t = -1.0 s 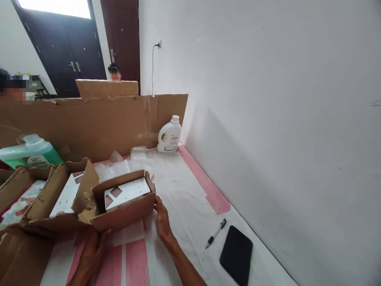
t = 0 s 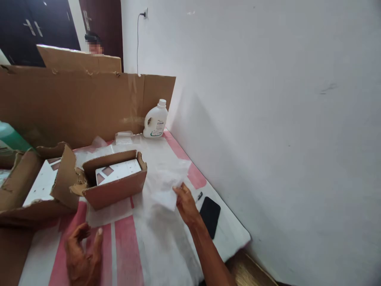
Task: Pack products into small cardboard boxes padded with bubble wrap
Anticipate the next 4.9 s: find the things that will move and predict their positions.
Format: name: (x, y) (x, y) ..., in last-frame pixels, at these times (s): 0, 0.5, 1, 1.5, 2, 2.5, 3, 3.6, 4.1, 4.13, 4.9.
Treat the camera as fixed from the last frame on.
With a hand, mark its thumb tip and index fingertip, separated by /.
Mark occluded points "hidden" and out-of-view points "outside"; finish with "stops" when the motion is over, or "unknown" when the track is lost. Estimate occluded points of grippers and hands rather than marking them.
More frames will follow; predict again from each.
bubble wrap strip: (168, 186) (121, 252) (116, 249) (122, 260) (125, 255) (126, 249) (138, 236) (139, 235) (125, 259) (124, 260) (124, 249)
left hand: (103, 227)/(89, 219) (104, 249)/(97, 233) (101, 256)/(110, 244) outside (84, 280)/(81, 279) (78, 279)/(88, 280) (123, 265)/(130, 247) (112, 261)/(127, 247) outside outside (116, 266)/(112, 248)
right hand: (172, 185)/(168, 179) (131, 221)/(132, 222) (125, 214)/(130, 219) (167, 230)/(173, 225) outside (115, 279)/(109, 280) (138, 240)/(144, 235) (121, 277)/(126, 252) outside outside/(126, 285) (136, 250)/(135, 243)

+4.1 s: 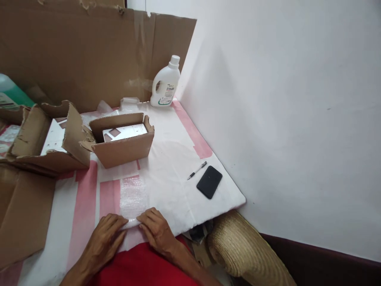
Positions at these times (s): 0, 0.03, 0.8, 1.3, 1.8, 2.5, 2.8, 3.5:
bubble wrap strip: (133, 203) (133, 204) (132, 197) (132, 189) (132, 181) (135, 175) (116, 118) (116, 132)
left hand: (123, 230)/(129, 223) (123, 230)/(128, 223) (126, 208)/(122, 196) (123, 202)/(126, 192) (123, 182)/(122, 173) (126, 181)/(129, 170) (101, 129)/(105, 117) (109, 136)/(111, 129)
right hand: (140, 224)/(135, 222) (141, 223)/(135, 221) (143, 199)/(142, 195) (139, 201)/(143, 182) (143, 178)/(142, 177) (144, 181)/(141, 167) (128, 119)/(119, 111) (121, 130)/(118, 124)

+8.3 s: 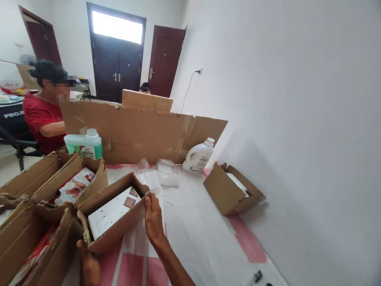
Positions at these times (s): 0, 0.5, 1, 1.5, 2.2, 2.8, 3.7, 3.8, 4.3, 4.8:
small cardboard box with white carton: (113, 214) (127, 211) (139, 208) (156, 205) stops
bubble wrap strip: (149, 178) (149, 178) (171, 167) (225, 249) outside outside (172, 283) (173, 283) (174, 276) outside
right hand: (146, 196)/(140, 196) (153, 191)/(155, 177) (187, 176)/(182, 178) (252, 260)/(238, 258) outside/(198, 280) outside outside outside (183, 279)/(191, 263) outside

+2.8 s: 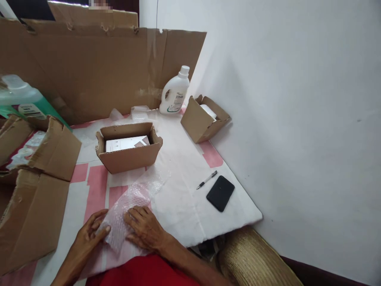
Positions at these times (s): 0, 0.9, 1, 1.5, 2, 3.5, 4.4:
bubble wrap strip: (128, 211) (148, 193) (149, 193) (152, 189) (146, 204) (146, 188) (136, 128)
left hand: (110, 224)/(107, 212) (127, 204)/(124, 197) (128, 210)/(128, 204) (132, 206)/(141, 199) (141, 225)/(145, 223) (137, 184)/(137, 178) unknown
right hand: (124, 241)/(123, 219) (152, 197)/(156, 204) (154, 195)/(160, 201) (158, 189)/(164, 179) (150, 225)/(147, 222) (155, 188)/(154, 186) (146, 143)/(145, 143)

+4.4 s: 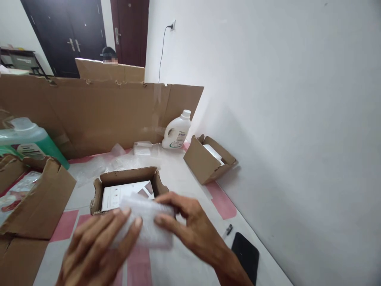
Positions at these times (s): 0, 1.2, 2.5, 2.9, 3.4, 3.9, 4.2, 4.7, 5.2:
small cardboard box with white carton: (127, 193) (127, 193) (130, 203) (125, 254) (108, 269) (201, 211) (246, 198) (243, 196) (238, 191)
bubble wrap strip: (146, 222) (124, 197) (232, 174) stops
right hand: (153, 216)/(151, 211) (135, 198)/(143, 196) (173, 191)/(161, 177) (189, 235)/(173, 204) (180, 263)/(166, 219) (282, 250)/(253, 213) (319, 237)/(298, 213) (287, 228)/(288, 218) (256, 222)/(267, 217)

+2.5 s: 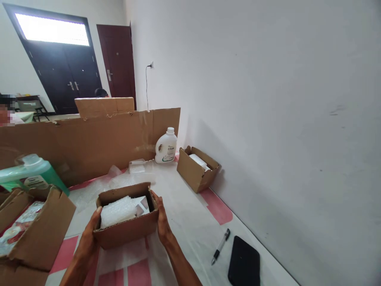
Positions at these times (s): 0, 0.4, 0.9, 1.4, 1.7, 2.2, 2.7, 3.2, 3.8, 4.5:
small cardboard box with white carton: (126, 216) (121, 261) (107, 271) (188, 213) (231, 197) (230, 196) (227, 194) (228, 197) stops
black and clear pen: (220, 246) (220, 246) (220, 246) (220, 246) (220, 246) (220, 246) (220, 246) (229, 233) (217, 253) (238, 248)
black smartphone: (244, 263) (244, 263) (244, 263) (244, 263) (244, 263) (244, 263) (244, 263) (247, 264) (235, 270) (237, 282)
left hand: (103, 209)/(108, 206) (95, 280)/(90, 262) unknown
right hand: (162, 199)/(152, 189) (171, 229)/(160, 208) (163, 252)/(155, 222) (246, 231)/(227, 206) (283, 219)/(271, 203) (263, 218)/(268, 210) (241, 219)/(253, 214) (242, 252)/(253, 250) (232, 250)/(245, 246) (245, 267)/(253, 268)

